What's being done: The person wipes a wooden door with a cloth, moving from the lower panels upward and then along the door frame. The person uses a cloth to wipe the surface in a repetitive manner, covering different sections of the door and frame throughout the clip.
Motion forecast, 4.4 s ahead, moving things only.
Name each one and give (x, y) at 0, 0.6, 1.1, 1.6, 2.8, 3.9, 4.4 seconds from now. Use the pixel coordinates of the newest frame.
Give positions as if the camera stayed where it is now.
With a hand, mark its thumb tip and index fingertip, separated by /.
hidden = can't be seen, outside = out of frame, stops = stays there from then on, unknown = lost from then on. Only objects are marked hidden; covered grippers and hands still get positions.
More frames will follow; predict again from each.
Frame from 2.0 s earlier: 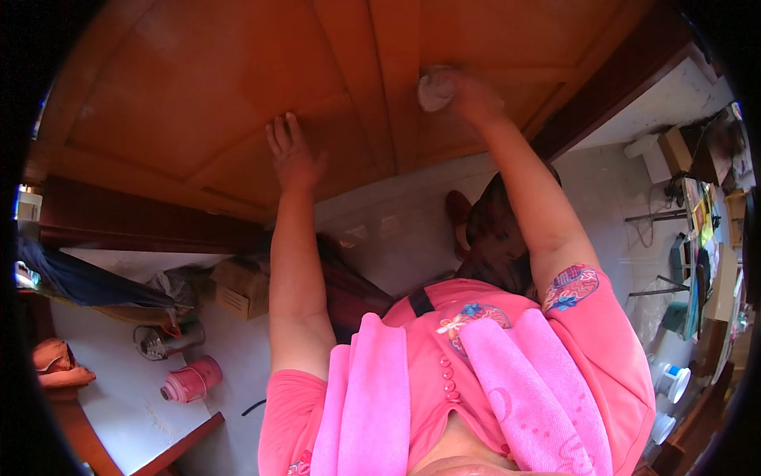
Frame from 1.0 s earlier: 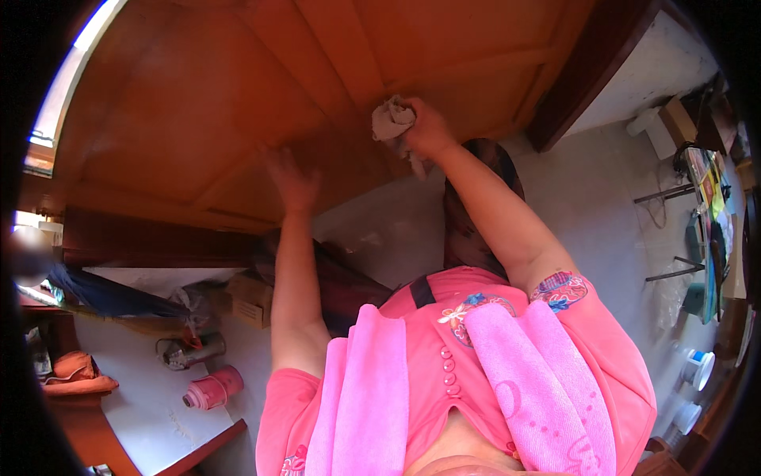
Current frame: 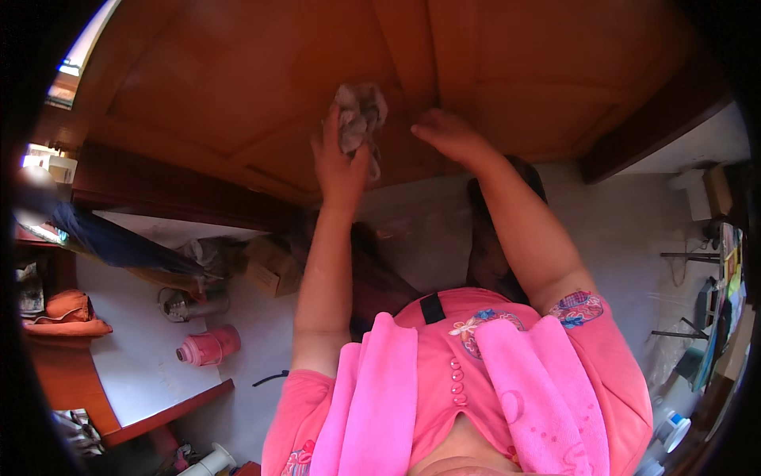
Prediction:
grey cleaning cloth: (360, 117) (366, 106) (384, 103) (368, 111) (375, 113) (390, 112) (302, 141)
left hand: (365, 141)/(339, 108) (374, 134)/(362, 100) (398, 131)/(386, 94) (378, 132)/(368, 98) (379, 132)/(369, 95) (395, 132)/(385, 94) (310, 156)/(297, 125)
right hand: (410, 131)/(417, 123) (407, 155)/(411, 142) (401, 166)/(409, 156) (401, 172)/(407, 156) (406, 178)/(415, 171) (406, 176)/(411, 163) (406, 174)/(411, 160)

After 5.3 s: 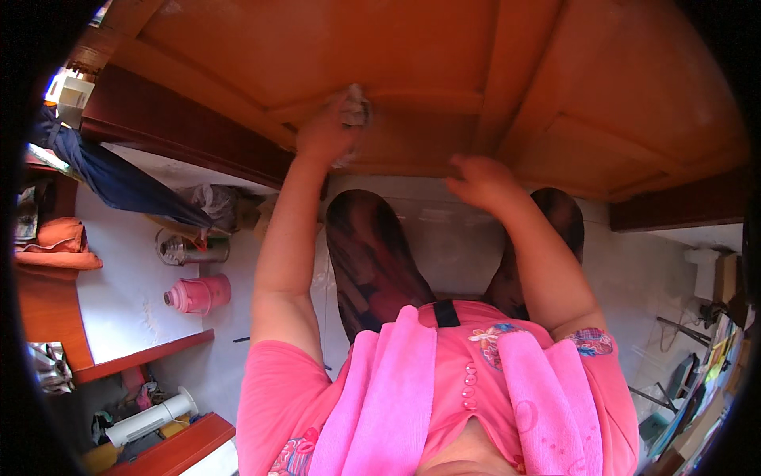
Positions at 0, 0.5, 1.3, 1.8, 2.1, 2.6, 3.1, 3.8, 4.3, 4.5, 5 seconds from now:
grey cleaning cloth: (352, 112) (309, 122) (283, 130) (318, 121) (278, 129) (347, 110) (295, 129) (426, 104) (311, 131) (308, 73) (375, 57)
left hand: (355, 126)/(343, 92) (325, 120)/(304, 98) (289, 126)/(267, 106) (323, 129)/(303, 98) (286, 126)/(267, 108) (363, 119)/(341, 91) (303, 124)/(282, 105) (434, 124)/(420, 93) (312, 113)/(288, 99) (295, 54)/(264, 48) (413, 85)/(410, 44)
right hand: (451, 181)/(459, 169) (452, 182)/(458, 167) (450, 191)/(454, 174) (448, 193)/(456, 180) (446, 193)/(451, 175) (439, 196)/(444, 179) (437, 198)/(443, 184) (436, 198)/(447, 189) (440, 187)/(446, 176) stops

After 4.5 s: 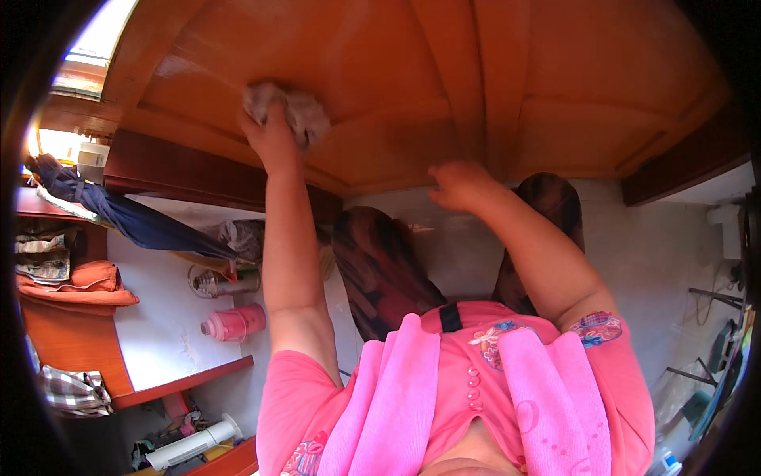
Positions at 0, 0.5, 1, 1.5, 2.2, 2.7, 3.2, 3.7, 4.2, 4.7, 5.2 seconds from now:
grey cleaning cloth: (291, 112) (347, 85) (306, 22) (383, 80) (325, 14) (333, 67) (284, 75) (239, 77) (271, 126) (200, 106) (343, 76)
left hand: (275, 99)/(250, 97) (388, 102)/(372, 67) (358, 34)/outside (416, 106)/(423, 75) (400, 27)/outside (373, 91)/(378, 56) (342, 72)/(292, 54) (288, 63)/(233, 58) (278, 107)/(246, 117) (204, 85)/(182, 101) (375, 96)/(360, 68)

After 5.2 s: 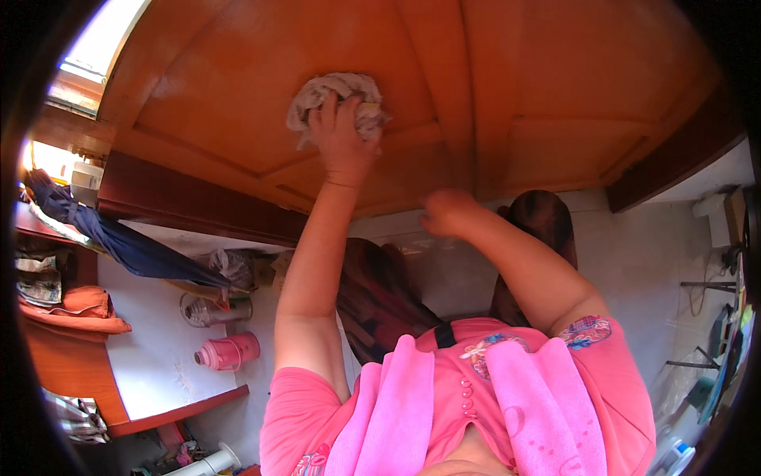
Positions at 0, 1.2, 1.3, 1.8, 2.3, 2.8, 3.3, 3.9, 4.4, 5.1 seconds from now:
grey cleaning cloth: (337, 104) (431, 132) (430, 138) (437, 125) (424, 91) (427, 84) (424, 84) (429, 84) (435, 83) (436, 83)
left hand: (367, 123)/(353, 96) (387, 123)/(423, 85) (386, 126)/(423, 88) (399, 120)/(430, 87) (390, 104)/(419, 73) (395, 107)/(426, 86) (385, 106)/(421, 80) (396, 106)/(421, 78) (402, 106)/(427, 81) (401, 108)/(425, 83)
right hand: (425, 220)/(431, 209) (477, 108)/(491, 98) (476, 103)/(489, 92) (480, 67)/(487, 48) (411, 55)/outside (391, 54)/outside (380, 51)/outside (372, 69)/(420, 6) (375, 62)/outside (378, 61)/outside

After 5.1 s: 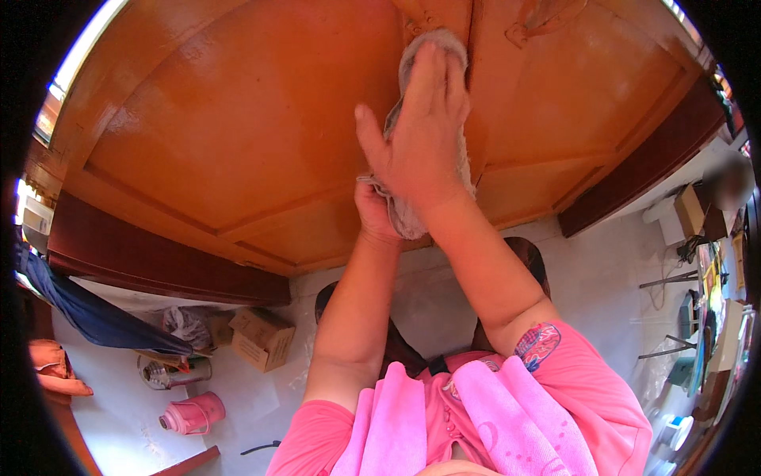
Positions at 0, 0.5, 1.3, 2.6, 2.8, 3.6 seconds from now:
left hand: (374, 162)/(400, 135) (378, 164)/(408, 140) (381, 163)/(409, 141) (404, 169)/(426, 143) (403, 166)/(426, 139) (402, 162)/(426, 137)
right hand: (364, 112)/(428, 47) (370, 121)/(426, 55) (375, 106)/(429, 39) (426, 110)/(407, 61) (428, 109)/(407, 63) (417, 97)/(394, 55)

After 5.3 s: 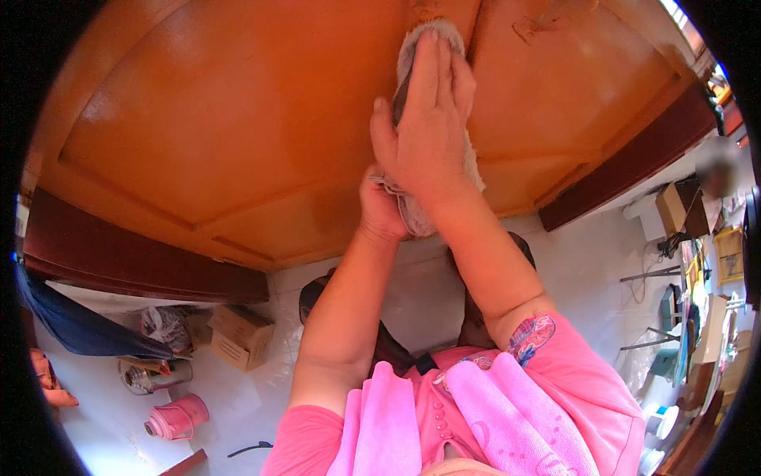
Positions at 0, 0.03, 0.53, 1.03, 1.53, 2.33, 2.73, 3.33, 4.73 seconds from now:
grey cleaning cloth: (423, 133) (424, 130) (424, 129) (460, 174) (463, 172) (464, 166) (462, 167) (472, 177) (458, 175)
left hand: (389, 151)/(412, 130) (386, 154)/(410, 132) (382, 154)/(412, 133) (427, 167)/(453, 154) (430, 170)/(453, 153) (429, 172)/(451, 152) (429, 171)/(450, 153) (440, 178)/(460, 163) (437, 175)/(457, 162)
right hand: (389, 104)/(435, 39) (390, 97)/(440, 31) (392, 84)/(442, 17) (493, 107)/(506, 53) (498, 103)/(505, 52) (500, 97)/(493, 48) (489, 94)/(488, 44) (499, 107)/(499, 58) (472, 118)/(467, 67)

